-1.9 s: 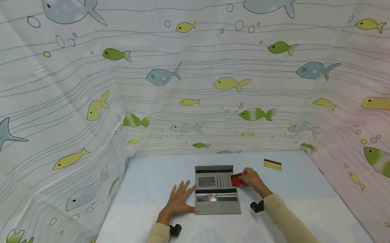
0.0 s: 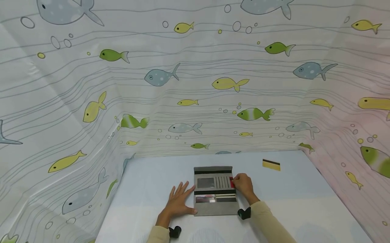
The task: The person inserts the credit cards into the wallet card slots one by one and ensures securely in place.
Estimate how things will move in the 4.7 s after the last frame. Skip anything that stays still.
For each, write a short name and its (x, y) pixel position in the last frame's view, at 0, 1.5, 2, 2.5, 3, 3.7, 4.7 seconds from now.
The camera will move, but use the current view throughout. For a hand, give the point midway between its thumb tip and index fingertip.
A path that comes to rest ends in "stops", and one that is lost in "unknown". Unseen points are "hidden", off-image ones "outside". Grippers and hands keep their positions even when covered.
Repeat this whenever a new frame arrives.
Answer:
yellow credit card with black stripe: (271, 165) (270, 164) (269, 164) (269, 165) (270, 167) (267, 167) (240, 179)
right hand: (231, 183) (272, 165) (271, 165) (273, 167) (273, 170) (271, 164) (243, 174)

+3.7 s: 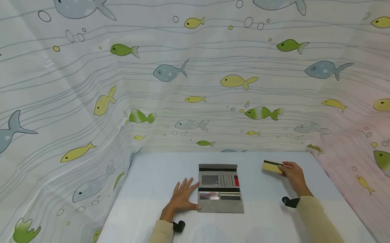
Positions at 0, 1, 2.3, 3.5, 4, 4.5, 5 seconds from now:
yellow credit card with black stripe: (273, 167) (245, 178) (240, 177) (238, 181) (237, 181) stops
right hand: (278, 165) (249, 173) (241, 173) (240, 178) (238, 178) (234, 178) (233, 178)

